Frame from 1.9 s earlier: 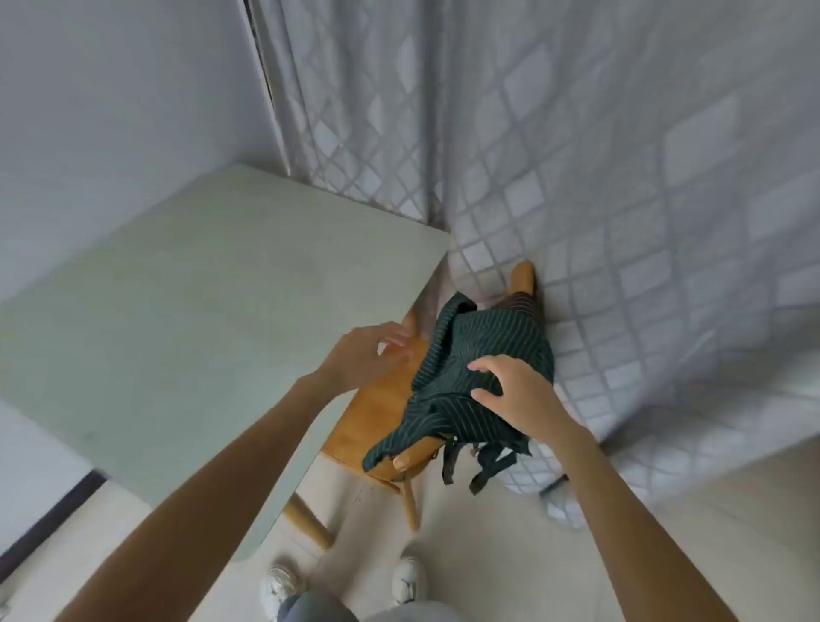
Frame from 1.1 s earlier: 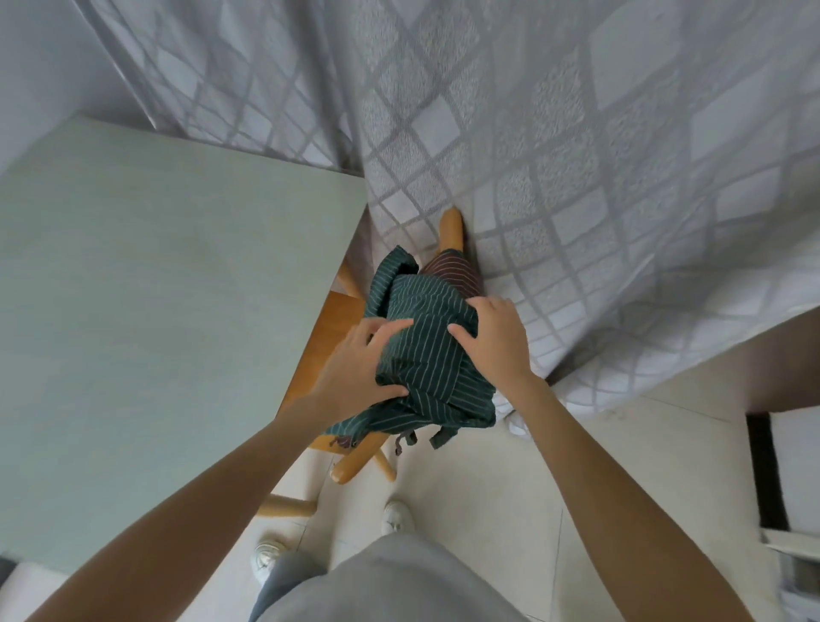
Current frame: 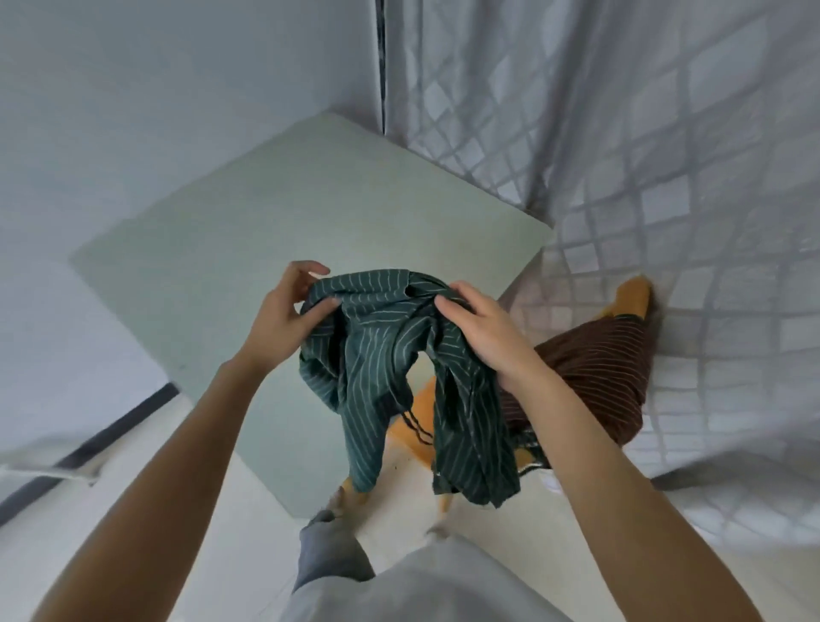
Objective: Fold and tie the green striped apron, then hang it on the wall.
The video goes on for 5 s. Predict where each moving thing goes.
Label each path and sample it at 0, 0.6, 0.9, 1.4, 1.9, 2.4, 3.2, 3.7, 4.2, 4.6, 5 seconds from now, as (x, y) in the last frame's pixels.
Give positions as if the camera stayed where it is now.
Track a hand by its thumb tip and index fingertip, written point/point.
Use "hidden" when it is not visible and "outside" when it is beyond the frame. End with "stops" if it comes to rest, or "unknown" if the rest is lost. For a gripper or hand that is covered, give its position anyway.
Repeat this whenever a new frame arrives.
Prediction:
green striped apron: (391, 340) (228, 260) (243, 290) (270, 349) (265, 361) (267, 362) (271, 360) (271, 293) (281, 254) (296, 285) (300, 267)
left hand: (340, 297)/(327, 275) (182, 228)/(181, 208) (203, 254)/(203, 240) (231, 311)/(242, 293) (223, 327)/(228, 319) (214, 342)/(224, 316) (202, 343)/(206, 343) (169, 239)/(174, 263) (215, 147)/(215, 139) (270, 204)/(258, 190) (284, 178)/(278, 163)
right hand: (435, 295)/(426, 299) (299, 211)/(290, 201) (306, 257)/(311, 248) (310, 304)/(310, 295) (303, 337)/(310, 318) (299, 347)/(301, 341) (279, 305)/(288, 300) (279, 179)/(290, 179) (334, 142)/(326, 132) (328, 206)/(337, 195) (334, 188)/(351, 173)

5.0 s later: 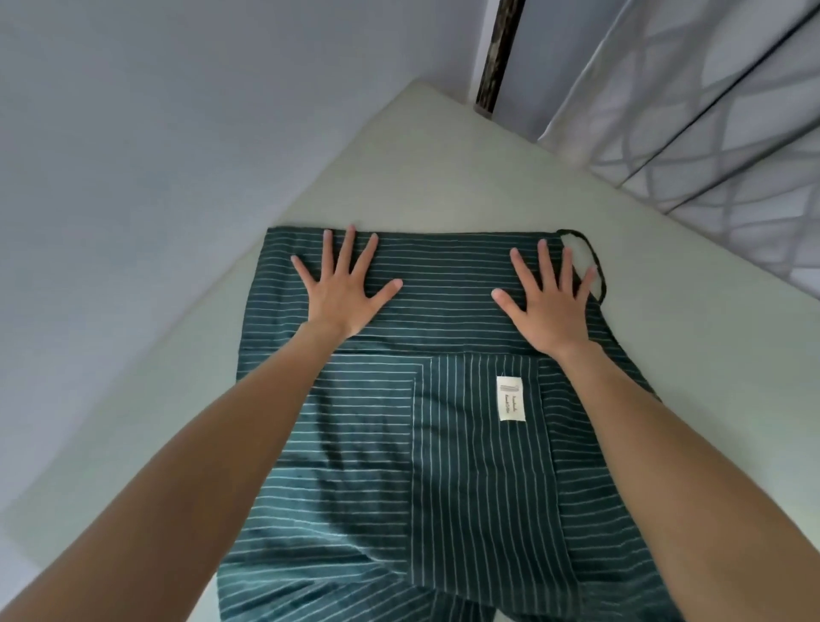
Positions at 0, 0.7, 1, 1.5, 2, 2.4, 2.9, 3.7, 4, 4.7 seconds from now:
green striped apron: (436, 430) (454, 413) (441, 435) (473, 472) (456, 461) (467, 465) (467, 465) (446, 512) (438, 544) (444, 542)
left hand: (400, 279)/(373, 234) (599, 509)/(583, 454) outside/(681, 558) outside outside/(647, 554) outside/(689, 569) outside outside outside outside
right hand: (496, 292)/(515, 249) (753, 529)/(748, 497) (738, 598)/(784, 571) outside (721, 570)/(732, 477) (765, 545)/(769, 490) outside outside outside outside

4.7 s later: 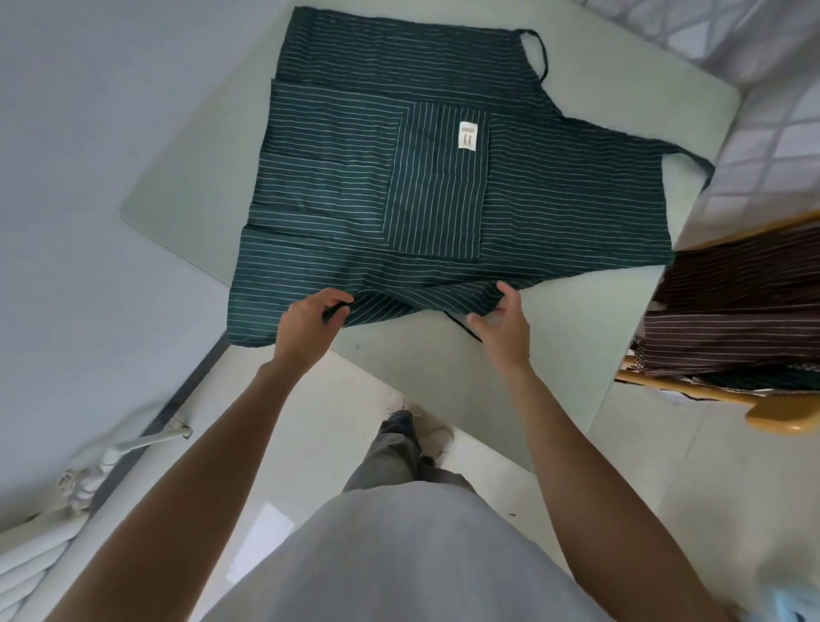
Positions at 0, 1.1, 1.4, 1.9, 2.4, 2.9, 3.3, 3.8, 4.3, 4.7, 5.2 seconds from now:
green striped apron: (429, 192) (449, 260) (447, 283) (449, 215) (433, 175) (420, 187) (436, 171) (446, 191) (446, 184) (455, 184) (446, 184)
left hand: (345, 306)/(348, 297) (304, 387)/(301, 381) (295, 367)/(293, 363) (300, 151)/(299, 139) (337, 60)/(334, 62) (340, 89)/(338, 86) (445, 132)/(449, 115) (472, 200)/(475, 151) (534, 196)/(545, 179) (555, 191)/(545, 188) (533, 177)/(521, 173)
right hand: (470, 315)/(496, 285) (518, 395)/(519, 393) (546, 368)/(546, 359) (581, 136)/(577, 140) (531, 66)/(530, 74) (506, 92)/(514, 95) (531, 142)/(550, 132) (566, 182)/(566, 186) (590, 236)/(615, 216) (649, 212)/(647, 219) (641, 211)/(643, 218)

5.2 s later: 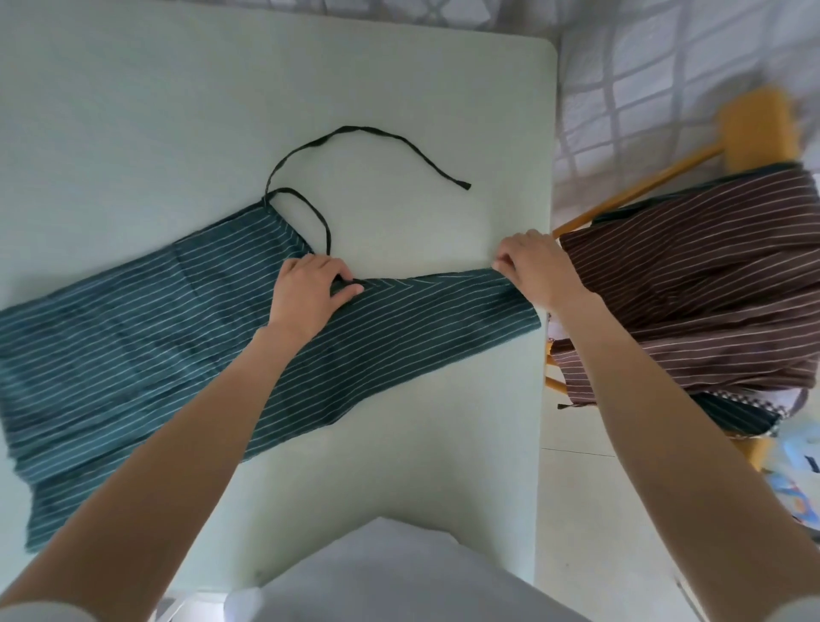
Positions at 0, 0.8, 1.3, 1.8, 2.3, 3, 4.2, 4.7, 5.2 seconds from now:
green striped apron: (263, 346) (268, 347) (275, 345) (244, 359) (205, 387) (226, 326) (219, 344) (219, 350) (228, 350)
left hand: (358, 283)/(344, 279) (397, 369)/(380, 303) (247, 457)/(233, 417) (150, 502)/(147, 473) (17, 524)/(40, 500) (29, 377)/(34, 375) (222, 392)/(225, 381) (307, 347)/(294, 303) (238, 360)/(225, 323)
right hand: (495, 260)/(502, 261) (458, 341)/(456, 296) (338, 439)/(321, 413) (310, 422)/(315, 416) (289, 376)/(293, 369) (245, 243)/(251, 232) (453, 276)/(464, 268) (442, 281)/(460, 242) (359, 317)/(355, 270)

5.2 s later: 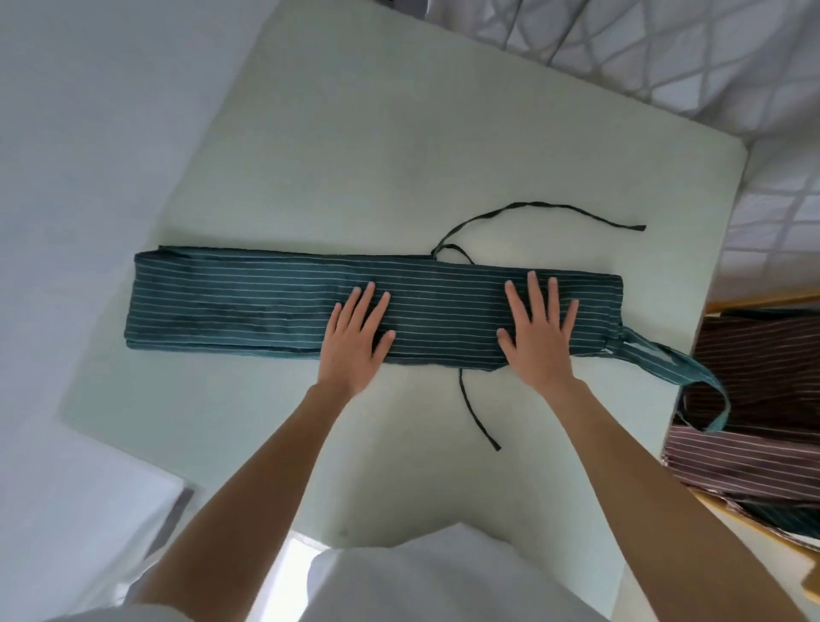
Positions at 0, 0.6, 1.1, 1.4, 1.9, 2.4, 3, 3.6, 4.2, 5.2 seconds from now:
green striped apron: (384, 308) (384, 308) (391, 345) (409, 356) (481, 346) (487, 338) (524, 347) (532, 353) (554, 360) (589, 333)
left hand: (391, 329)/(383, 293) (150, 343)/(118, 330) (154, 344)/(140, 343) (266, 310)/(247, 294) (453, 401)/(465, 373) (399, 403)/(386, 337) (411, 386)/(436, 364) (435, 300)/(440, 282) (465, 468)/(485, 445) (629, 266)/(626, 264)
right hand: (499, 326)/(510, 283) (325, 354)/(325, 319) (336, 387)/(337, 347) (373, 356)/(373, 324) (500, 360)/(503, 355) (555, 332)/(558, 336) (648, 360)/(652, 360) (561, 396)/(562, 364) (602, 410)/(592, 389) (632, 391)/(636, 393)

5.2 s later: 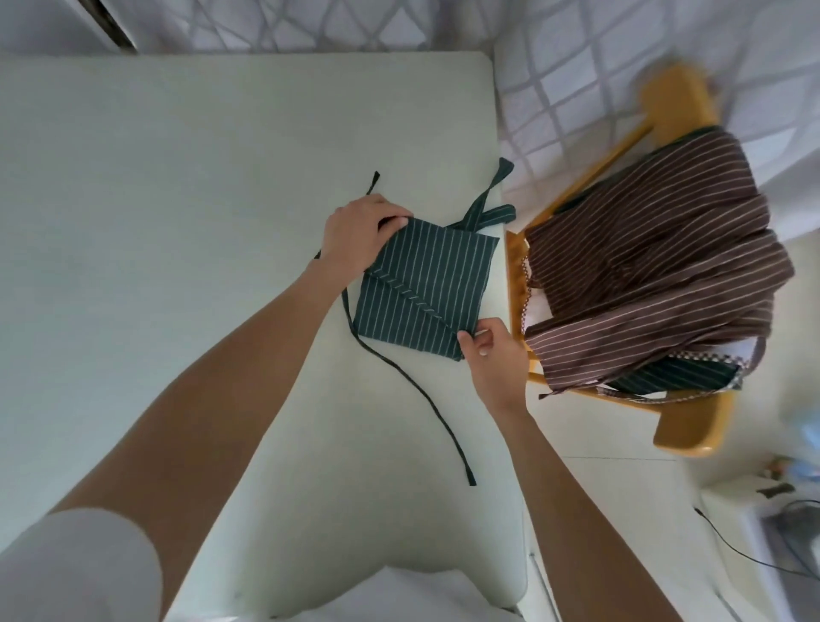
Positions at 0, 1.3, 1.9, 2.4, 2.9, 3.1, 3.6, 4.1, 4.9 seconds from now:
green striped apron: (423, 289) (432, 264) (425, 277) (395, 356) (394, 356) (390, 351) (406, 392) (412, 399) (384, 386)
left hand: (404, 215)/(409, 213) (404, 320)/(397, 262) (387, 241)/(365, 232) (419, 350)/(408, 310) (401, 376)/(374, 335) (394, 378)/(372, 328) (390, 412)/(385, 380) (393, 415)/(394, 374) (311, 478)/(319, 466)
right hand: (464, 330)/(472, 329) (477, 273)/(478, 267) (465, 271)/(473, 278) (439, 374)/(443, 367) (410, 364)/(409, 331) (404, 380)/(408, 327) (421, 421)/(432, 374) (424, 418)/(426, 375) (415, 390)/(411, 348)

